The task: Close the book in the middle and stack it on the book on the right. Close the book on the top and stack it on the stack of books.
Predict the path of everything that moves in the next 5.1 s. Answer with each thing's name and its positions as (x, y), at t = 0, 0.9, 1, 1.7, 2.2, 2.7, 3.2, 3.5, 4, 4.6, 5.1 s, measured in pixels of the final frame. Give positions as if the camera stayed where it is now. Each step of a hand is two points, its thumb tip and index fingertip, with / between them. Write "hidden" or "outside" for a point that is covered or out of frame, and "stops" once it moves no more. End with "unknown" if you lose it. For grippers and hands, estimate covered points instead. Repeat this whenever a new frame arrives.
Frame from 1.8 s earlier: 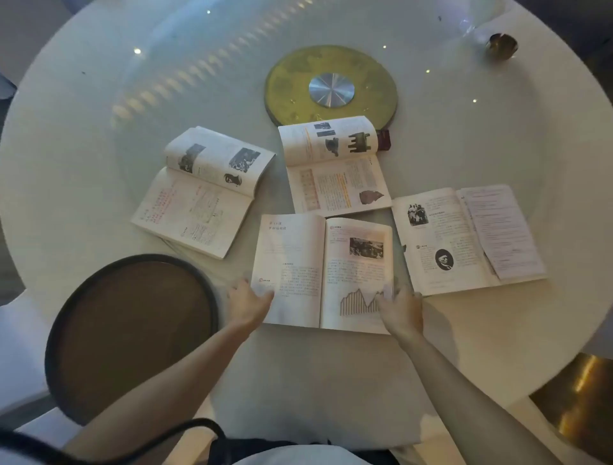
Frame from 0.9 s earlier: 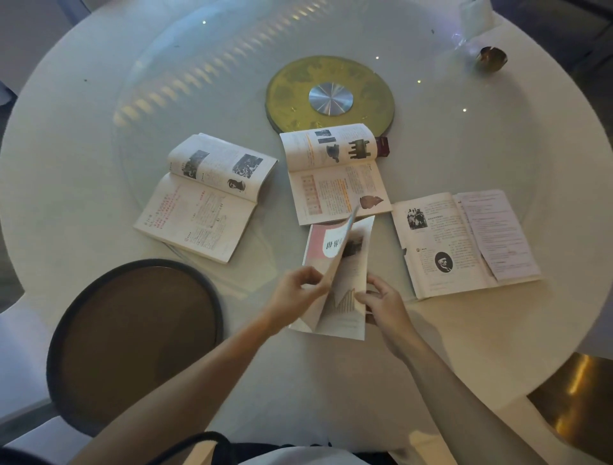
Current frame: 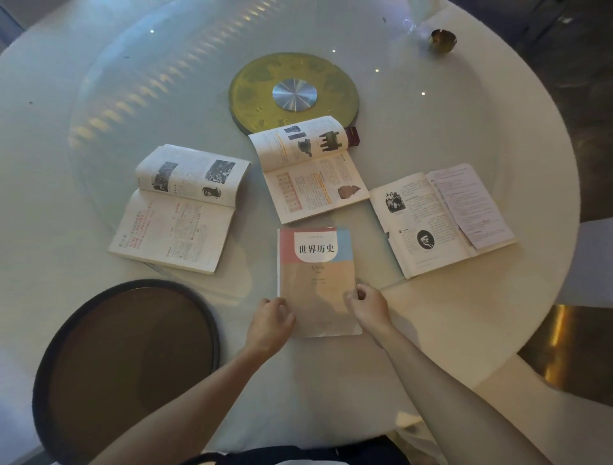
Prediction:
World History textbook with warship cover: (443, 220) (446, 216) (443, 217) (450, 219) (463, 217) (450, 230) (379, 234) (334, 261) (318, 287) (318, 293) (314, 310)
left hand: (290, 317)/(285, 307) (412, 235)/(396, 238) (414, 234)/(402, 239) (422, 223)/(415, 224) (486, 206)/(483, 208) (447, 234)/(429, 230) (359, 229)/(357, 223) (307, 260)/(307, 253) (285, 289)/(286, 278) (288, 270)/(282, 270) (280, 193)/(262, 193)
right hand: (350, 296)/(355, 303) (501, 227)/(505, 223) (505, 227)/(508, 225) (513, 233)/(503, 217) (494, 227)/(487, 219) (491, 237)/(487, 224) (425, 237)/(415, 227) (374, 258)/(366, 260) (354, 285)/(357, 293) (352, 272)/(351, 268) (359, 188)/(362, 187)

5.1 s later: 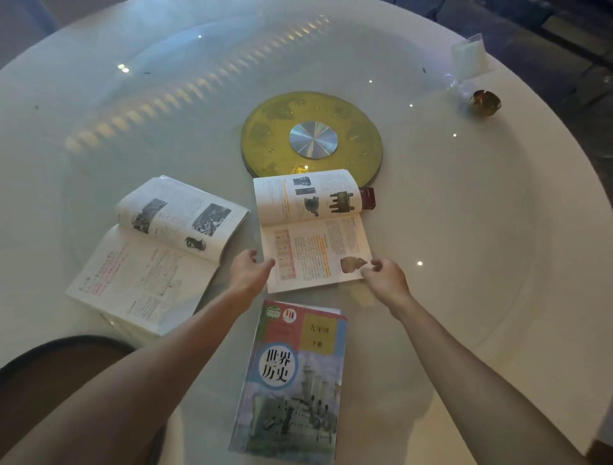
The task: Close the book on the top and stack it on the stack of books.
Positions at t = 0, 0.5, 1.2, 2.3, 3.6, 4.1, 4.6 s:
Chinese History textbook with horse chariot cover: (312, 229) (314, 230) (331, 236) (294, 354) (298, 379) (294, 381) (297, 371)
left hand: (271, 259)/(253, 252) (274, 255)/(272, 260) (277, 253)/(275, 256) (266, 399)/(272, 381) (257, 390)/(260, 373) (257, 391)/(260, 376) (262, 376)/(268, 369)
right hand: (363, 268)/(369, 264) (363, 264)/(363, 269) (401, 255)/(389, 252) (355, 289)/(337, 303) (336, 388)/(338, 408) (335, 389)/(328, 399) (343, 375)/(337, 389)

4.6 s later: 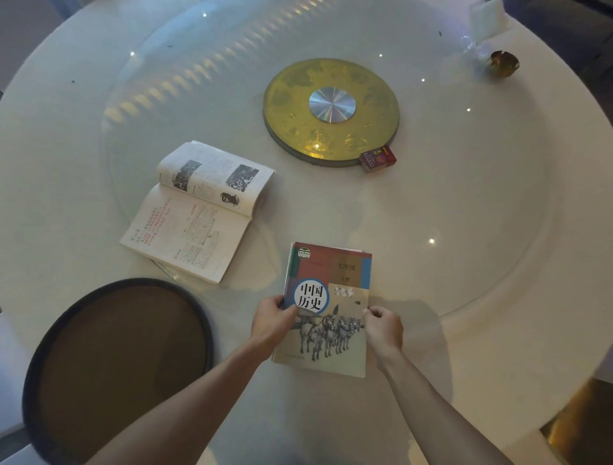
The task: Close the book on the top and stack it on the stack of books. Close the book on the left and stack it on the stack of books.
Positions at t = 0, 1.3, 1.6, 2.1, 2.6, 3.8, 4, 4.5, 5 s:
Chinese History textbook with horse chariot cover: (325, 309) (333, 279) (333, 279) (333, 279) (333, 279) hidden hidden hidden hidden
Chinese History textbook with golden relief cover: (198, 209) (201, 217) (201, 217) (214, 227) (244, 248) (328, 270) (334, 276) stops
left hand: (296, 307)/(301, 303) (188, 251)/(156, 270) (181, 257)/(154, 267) (154, 243)/(140, 236) (215, 241)/(205, 226) (285, 282)/(287, 280) (289, 290)/(293, 285) (289, 292)/(298, 286) (289, 300)/(303, 284)
right hand: (366, 311)/(361, 322) (219, 198)/(248, 188) (236, 204)/(240, 201) (252, 232)/(254, 232) (288, 249)/(278, 246) (364, 289)/(355, 277) (368, 299)/(361, 295) (363, 293)/(361, 301) (369, 288)/(370, 300)

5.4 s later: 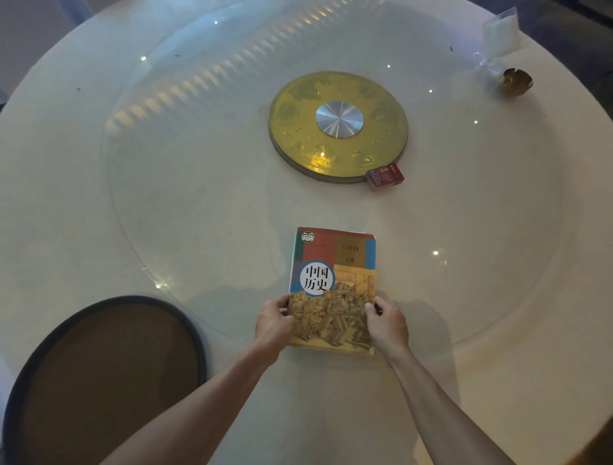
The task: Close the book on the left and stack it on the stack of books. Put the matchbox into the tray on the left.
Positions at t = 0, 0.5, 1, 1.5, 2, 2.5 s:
small red matchbox: (384, 176) (384, 176) (384, 176) (365, 180) (251, 224) (147, 324)
left hand: (293, 319)/(306, 300) (303, 234)/(298, 231) (367, 191)/(363, 187) (359, 176)/(351, 183) (232, 237)/(227, 244) (131, 341)/(125, 350)
right hand: (371, 304)/(377, 317) (398, 247)/(393, 259) (399, 184)/(404, 171) (377, 181)/(379, 182) (255, 227)/(261, 221) (154, 320)/(164, 310)

